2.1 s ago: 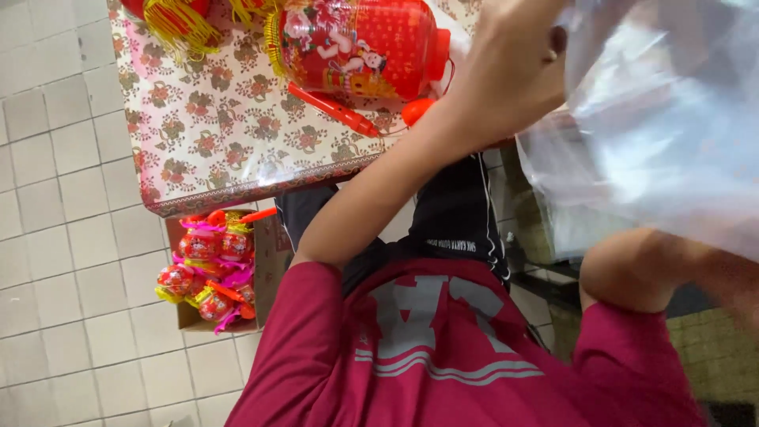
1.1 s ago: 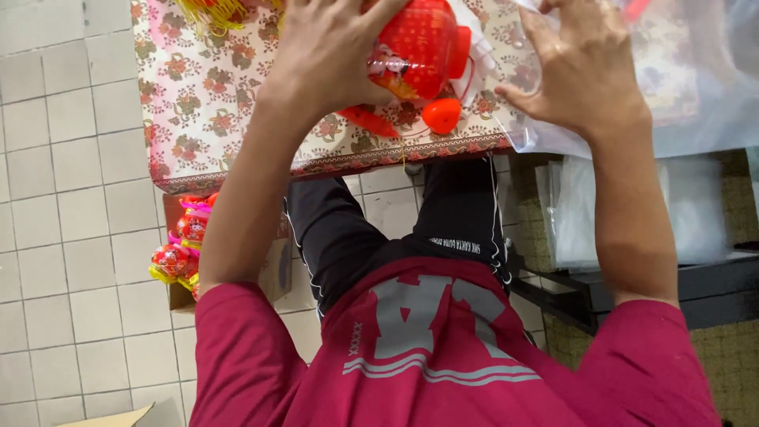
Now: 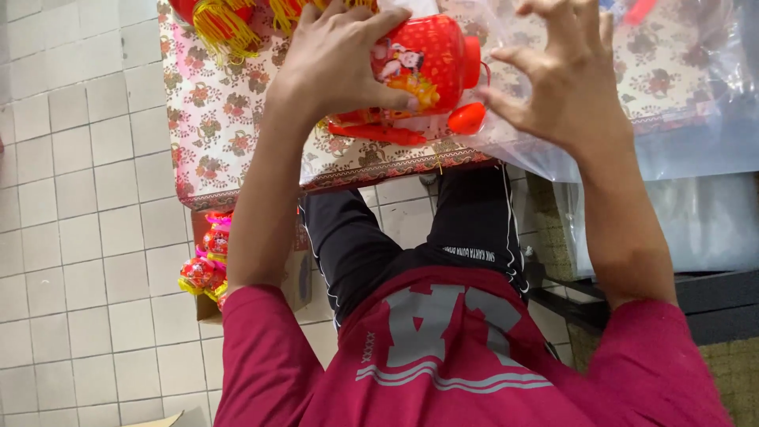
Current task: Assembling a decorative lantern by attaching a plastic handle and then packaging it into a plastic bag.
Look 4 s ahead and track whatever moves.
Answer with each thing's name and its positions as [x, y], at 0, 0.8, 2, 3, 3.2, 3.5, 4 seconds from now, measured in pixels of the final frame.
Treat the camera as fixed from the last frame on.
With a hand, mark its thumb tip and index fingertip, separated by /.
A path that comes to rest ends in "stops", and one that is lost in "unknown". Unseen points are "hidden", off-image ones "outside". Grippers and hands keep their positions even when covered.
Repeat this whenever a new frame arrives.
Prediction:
red lantern with handle and yellow tassel: [403, 68] [432, 76] [427, 50] [429, 48] [424, 50] [440, 50] [468, 61]
clear plastic bag: [634, 85] [618, 85] [629, 90] [629, 90] [625, 92] [617, 91] [602, 88]
left hand: [419, 106]/[403, 6] [455, 110]/[429, 7] [376, 82]/[382, 84] [435, 140]/[398, 88] [375, 80]/[328, 19] [378, 78]/[354, 33] [418, 80]/[383, 20]
right hand: [479, 91]/[496, 48] [516, 47]/[513, 46] [500, 44]/[507, 44] [507, 49]/[508, 50] [503, 50]/[506, 50] [530, 37]/[524, 24] [495, 75]/[508, 12]

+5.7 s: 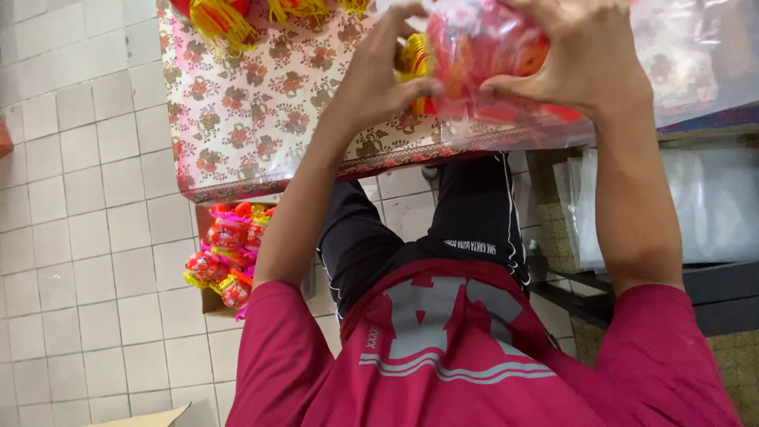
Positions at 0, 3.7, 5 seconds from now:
red lantern with handle and yellow tassel: [492, 59] [577, 55] hidden
clear plastic bag: [575, 69] [553, 79] hidden
left hand: [451, 82]/[425, 18] [461, 82]/[481, 52] [464, 127]/[426, 134]
right hand: [476, 93]/[497, 5] [677, 30]/[686, 41] unknown

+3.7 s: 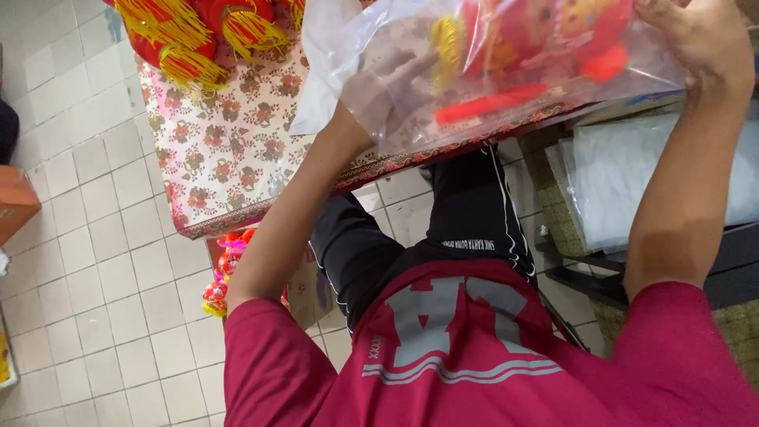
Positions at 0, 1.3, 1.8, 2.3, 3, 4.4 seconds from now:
red lantern with handle and yellow tassel: [536, 38] hidden hidden [451, 73] [416, 90] [407, 107]
clear plastic bag: [516, 65] hidden hidden [453, 93] [416, 92] [401, 87]
left hand: [422, 84]/[434, 53] [428, 129]/[395, 140] [407, 99]/[406, 94] [310, 32]/[314, 17] [295, 57]/[239, 18] [256, 77]/[263, 78]

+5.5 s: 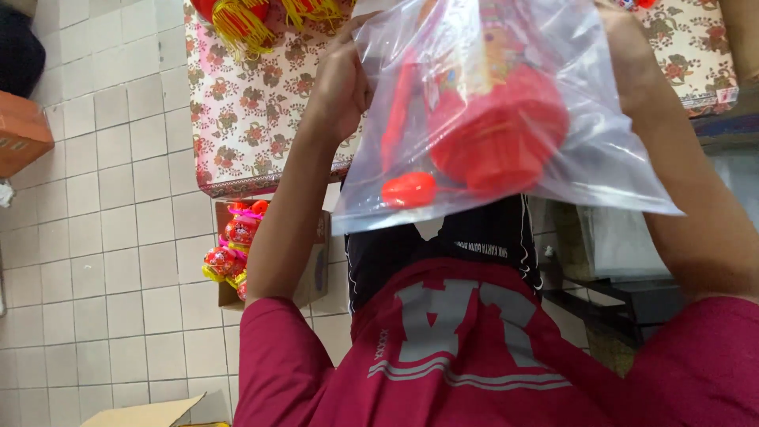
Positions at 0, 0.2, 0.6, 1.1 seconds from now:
red lantern with handle and yellow tassel: [489, 101] [476, 107] [491, 106] [508, 106]
clear plastic bag: [492, 113] [481, 116] [493, 117] [509, 116]
left hand: [362, 46]/[382, 19] [370, 41]/[391, 31] [352, 28]/[404, 37] [430, 65]/[408, 26]
right hand: [617, 2]/outside outside [544, 38]/[561, 21] unknown

